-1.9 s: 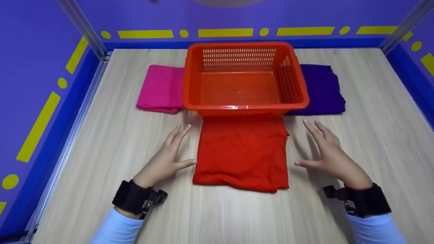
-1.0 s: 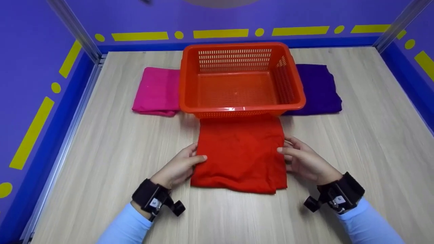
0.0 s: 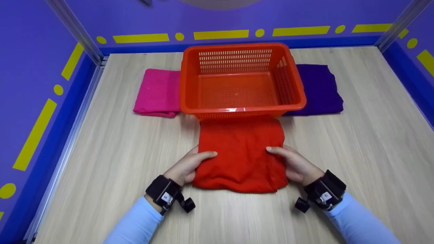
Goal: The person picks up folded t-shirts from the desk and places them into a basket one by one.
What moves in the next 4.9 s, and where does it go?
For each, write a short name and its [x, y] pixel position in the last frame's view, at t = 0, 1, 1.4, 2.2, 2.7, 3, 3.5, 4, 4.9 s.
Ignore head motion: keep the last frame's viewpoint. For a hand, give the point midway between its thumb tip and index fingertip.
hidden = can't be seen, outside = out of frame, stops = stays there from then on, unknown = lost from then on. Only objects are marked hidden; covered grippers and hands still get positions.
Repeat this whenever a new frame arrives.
folded red t-shirt: [241, 154] [242, 158] [245, 159] [250, 150] [251, 119] [248, 104] [245, 83] [241, 78] [239, 80]
left hand: [219, 151] [218, 151] [219, 154] [219, 147] [220, 120] [218, 103] [215, 83] [210, 80] [208, 81]
right hand: [266, 150] [266, 152] [272, 153] [284, 140] [286, 113] [280, 100] [275, 77] [265, 71] [261, 75]

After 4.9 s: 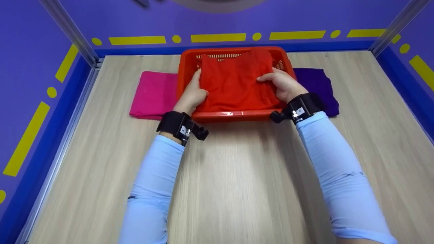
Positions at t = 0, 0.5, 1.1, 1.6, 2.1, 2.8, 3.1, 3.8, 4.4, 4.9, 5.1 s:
folded red t-shirt: [237, 83] [236, 86] [235, 92] stops
left hand: [205, 84] [206, 87] [208, 89] [212, 95] [208, 95] [213, 89] [212, 83] [173, 83] [170, 97] [174, 101] [174, 104]
right hand: [259, 78] [256, 83] [259, 84] [259, 85] [265, 81] [261, 86] [262, 82] [290, 68] [293, 77] stops

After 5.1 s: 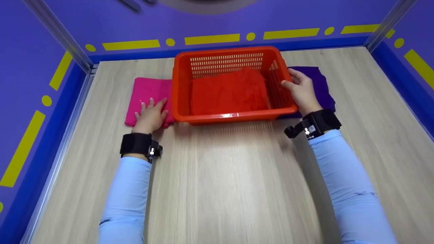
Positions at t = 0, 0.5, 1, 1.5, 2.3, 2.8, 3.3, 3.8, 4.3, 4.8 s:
folded pink t-shirt: [153, 102] [153, 109] [153, 123] [155, 137] [166, 156] [184, 164] [211, 161] [227, 154] stops
left hand: [169, 108] [169, 116] [168, 130] [170, 144] [185, 165] [201, 174] [230, 172] [248, 164] [249, 159] [236, 159]

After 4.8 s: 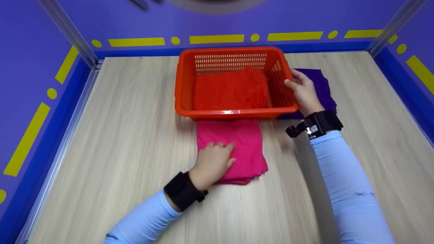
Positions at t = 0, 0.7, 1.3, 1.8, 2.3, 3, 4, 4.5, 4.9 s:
folded pink t-shirt: [231, 150] [231, 150] [230, 151] [233, 151] [235, 154] [239, 149] [239, 104] [236, 83] [234, 81]
left hand: [237, 156] [202, 143] [206, 151] [212, 150] [215, 153] [214, 145] [210, 104] [210, 89] [209, 85]
right hand: [289, 78] [284, 118] [265, 140] [256, 143] [253, 150] [259, 141] [266, 104] [260, 80] [256, 80]

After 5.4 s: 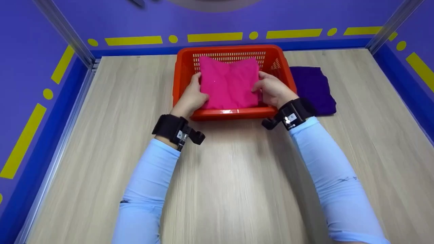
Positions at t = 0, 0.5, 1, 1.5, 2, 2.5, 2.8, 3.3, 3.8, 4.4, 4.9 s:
folded purple t-shirt: [309, 89] [309, 89] [309, 89] [309, 89] [309, 89] [309, 89] [309, 89] [307, 91] [307, 92] [320, 108] [325, 128]
left hand: [206, 88] [207, 90] [210, 95] [211, 99] [210, 89] [190, 87] [184, 87] [179, 86] stops
right hand: [252, 83] [252, 84] [252, 86] [257, 87] [259, 84] [279, 68] [302, 67] [291, 89] [287, 92] [302, 108] [306, 128]

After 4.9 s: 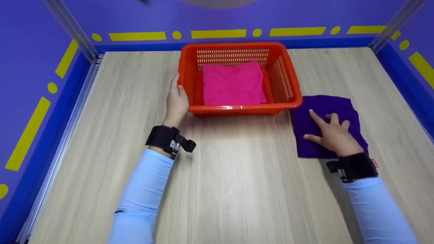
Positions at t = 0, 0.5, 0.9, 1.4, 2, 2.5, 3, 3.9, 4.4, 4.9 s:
folded purple t-shirt: [327, 125] [316, 145] [299, 151] [268, 152] [243, 152] [240, 149] [240, 148] [240, 148] [236, 148] [236, 148]
left hand: [183, 82] [183, 82] [182, 82] [182, 82] [182, 82] [182, 82] [183, 82] [200, 138] [213, 142] [220, 141]
right hand: [308, 125] [297, 147] [279, 152] [248, 153] [223, 154] [220, 149] [221, 148] [277, 138] [269, 142] [256, 143]

